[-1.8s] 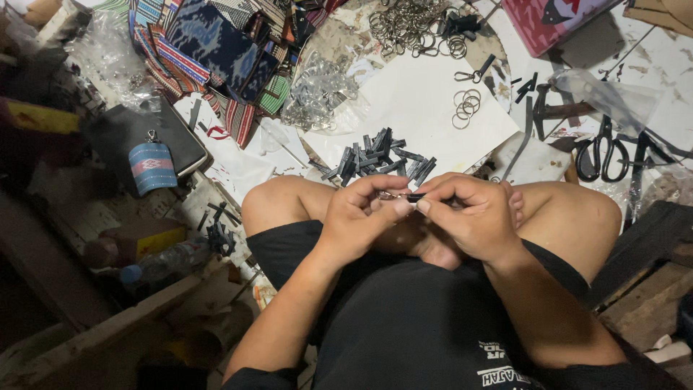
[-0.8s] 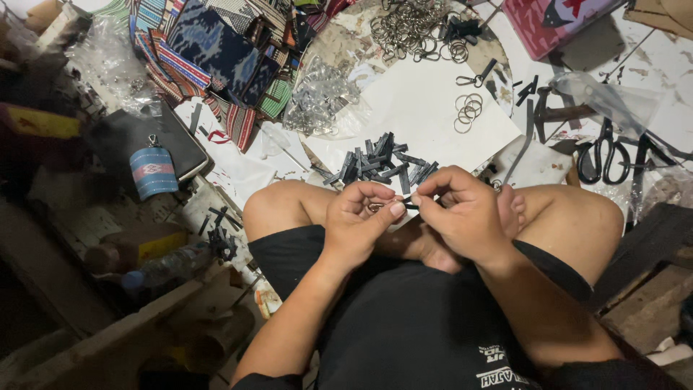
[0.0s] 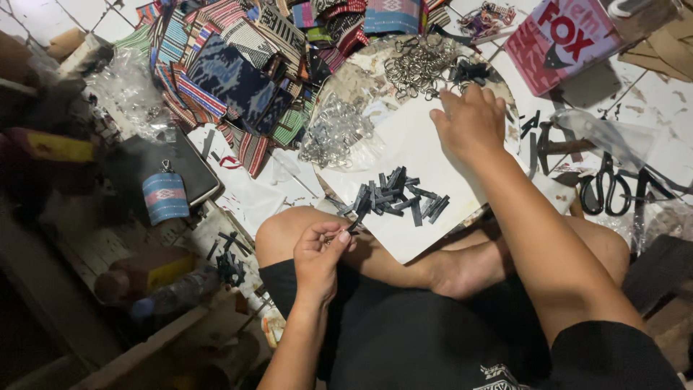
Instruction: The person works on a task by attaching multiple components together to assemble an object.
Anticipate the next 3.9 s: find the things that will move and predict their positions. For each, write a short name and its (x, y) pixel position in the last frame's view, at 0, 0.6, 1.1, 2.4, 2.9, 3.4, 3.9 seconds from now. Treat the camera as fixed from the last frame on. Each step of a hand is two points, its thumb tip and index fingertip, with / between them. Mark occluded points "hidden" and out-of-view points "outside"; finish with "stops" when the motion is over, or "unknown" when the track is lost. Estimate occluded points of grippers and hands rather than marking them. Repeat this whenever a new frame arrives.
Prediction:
metal swivel clasp with black strap: (349, 229) (332, 220) (291, 217) (294, 215) (368, 215) (386, 226) (384, 237)
metal key ring: hidden hidden hidden (447, 138) (429, 203) (407, 238) (399, 238)
left hand: (345, 234)/(336, 226) (326, 227)/(318, 221) (288, 222)/(278, 219) (295, 220)/(284, 216) (379, 215)/(361, 203) (400, 227)/(379, 214) (397, 229)/(380, 218)
right hand: (436, 113)/(444, 93) (496, 97)/(489, 101) (508, 118)/(511, 117) (451, 137)/(454, 130) (435, 201)/(438, 193) (414, 242)/(416, 239) (403, 254)/(400, 254)

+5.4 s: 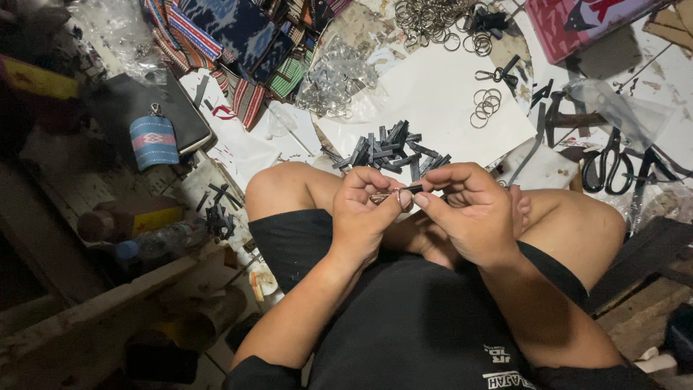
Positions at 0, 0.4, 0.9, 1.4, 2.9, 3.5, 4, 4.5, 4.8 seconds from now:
metal swivel clasp with black strap: (398, 193) (407, 190) (416, 189) (413, 196) (552, 166) hidden hidden hidden hidden
metal key ring: (404, 198) (414, 197) (415, 190) (416, 196) (546, 166) hidden hidden hidden hidden
left hand: (407, 193)/(384, 183) (408, 197)/(392, 175) (407, 195)/(405, 179) (410, 199)/(409, 183) (351, 181)/(350, 172) (333, 186)/(328, 173) (367, 190)/(365, 177) (410, 202)/(411, 184) (432, 198)/(427, 170)
right hand: (420, 200)/(432, 174) (431, 193)/(444, 178) (435, 192)/(445, 169) (430, 205)/(427, 197) (534, 165)/(538, 161) (498, 171)/(504, 168) (479, 143)/(478, 137) (426, 156)/(429, 150) (432, 150)/(433, 145)

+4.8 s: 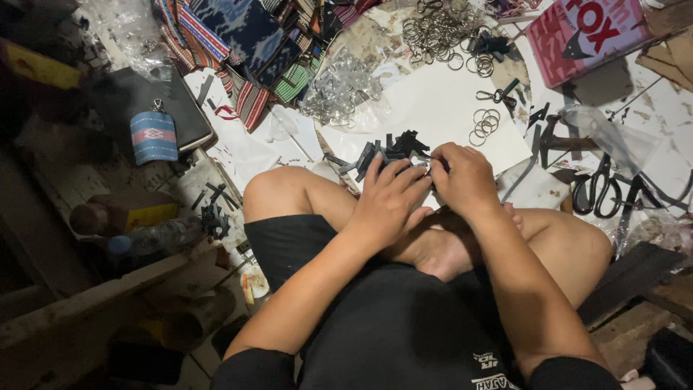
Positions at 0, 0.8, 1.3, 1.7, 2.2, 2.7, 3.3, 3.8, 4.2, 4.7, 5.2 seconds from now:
short black strap strip: hidden (442, 149) (443, 153) (464, 153) (475, 163) (470, 169) (459, 170) (455, 171) (455, 168) (443, 175) (429, 190)
metal swivel clasp: hidden hidden hidden hidden hidden hidden (362, 98) (359, 98) (347, 94) (398, 154) (418, 191)
left hand: (432, 210)/(429, 181) (433, 190)/(430, 171) (439, 180)/(437, 155) (434, 163)/(429, 150) (364, 119)/(365, 104) (367, 111)/(364, 107) (362, 112)/(362, 88) (354, 118)/(363, 103) (345, 100)/(345, 87) (394, 157)/(388, 137) (414, 198)/(409, 183)
right hand: (434, 162)/(435, 158) (449, 155)/(448, 151) (450, 162)/(446, 154) (472, 160)/(473, 148) (478, 167)/(482, 157) (477, 176)/(479, 167) (467, 178)/(469, 165) (463, 180)/(466, 167) (464, 180)/(464, 168) (455, 183)/(457, 169) (439, 195)/(440, 183)

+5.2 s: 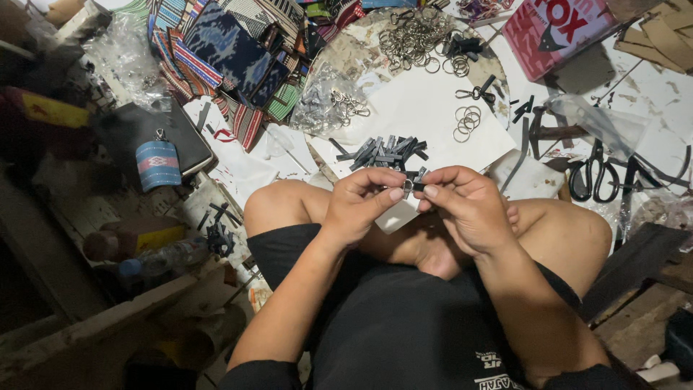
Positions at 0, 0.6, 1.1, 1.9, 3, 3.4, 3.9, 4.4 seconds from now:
short black strap strip: (416, 186) (403, 201) (409, 203) (409, 199) (409, 209) (409, 203) (409, 203) (390, 194)
metal swivel clasp: (405, 187) (407, 201) (395, 204) (377, 207) (383, 209) (380, 204) (380, 204) (363, 198)
left hand: (402, 195)/(396, 181) (404, 207)/(402, 190) (405, 210)/(406, 195) (401, 207)/(390, 198) (400, 214)/(403, 203) (401, 210)/(397, 196) (401, 207)/(396, 192) (383, 199)/(377, 187)
right hand: (426, 190)/(427, 179) (416, 205)/(417, 192) (413, 214)/(416, 201) (414, 210)/(419, 205) (418, 213)/(422, 212) (419, 209)/(421, 201) (419, 208)/(424, 191) (428, 172)/(430, 162)

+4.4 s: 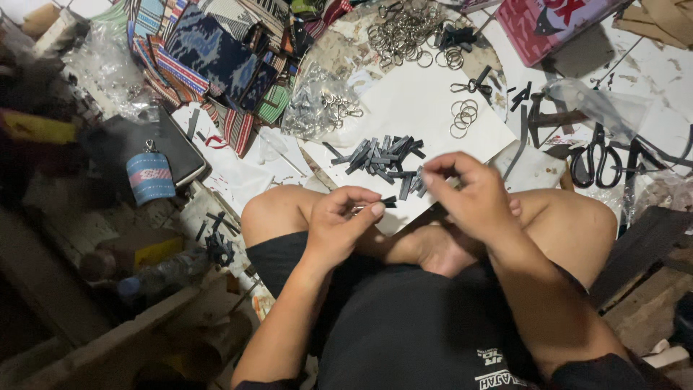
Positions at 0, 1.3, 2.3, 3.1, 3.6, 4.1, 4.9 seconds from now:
short black strap strip: (389, 202) (381, 171) (392, 194) (402, 205) (406, 208) (401, 212) (406, 208)
metal swivel clasp: (361, 207) (355, 181) (365, 206) (371, 221) (376, 222) (374, 205) (392, 197)
metal key ring: hidden (424, 132) (390, 203) (394, 219) (398, 221) (397, 218) (403, 212)
left hand: (381, 208)/(375, 195) (376, 176)/(366, 167) (389, 198)/(377, 187) (397, 213)/(383, 201) (403, 219)/(390, 203) (390, 209)/(386, 188) (408, 218)/(380, 165)
right hand: (426, 178)/(428, 167) (433, 135)/(437, 126) (396, 220)/(397, 213) (412, 210)/(411, 196) (413, 215)/(413, 203) (411, 227)/(406, 216) (408, 211)/(407, 214)

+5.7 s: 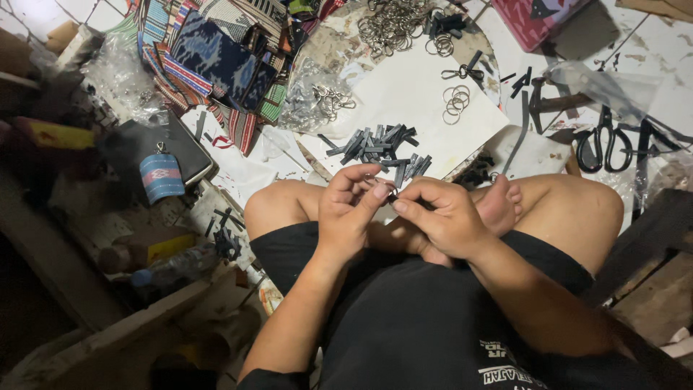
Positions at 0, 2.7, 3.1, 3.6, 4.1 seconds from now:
left hand: (383, 188)/(375, 166) (298, 195)/(284, 187) (296, 196)/(284, 187) (300, 193)/(287, 185) (294, 191)/(283, 182)

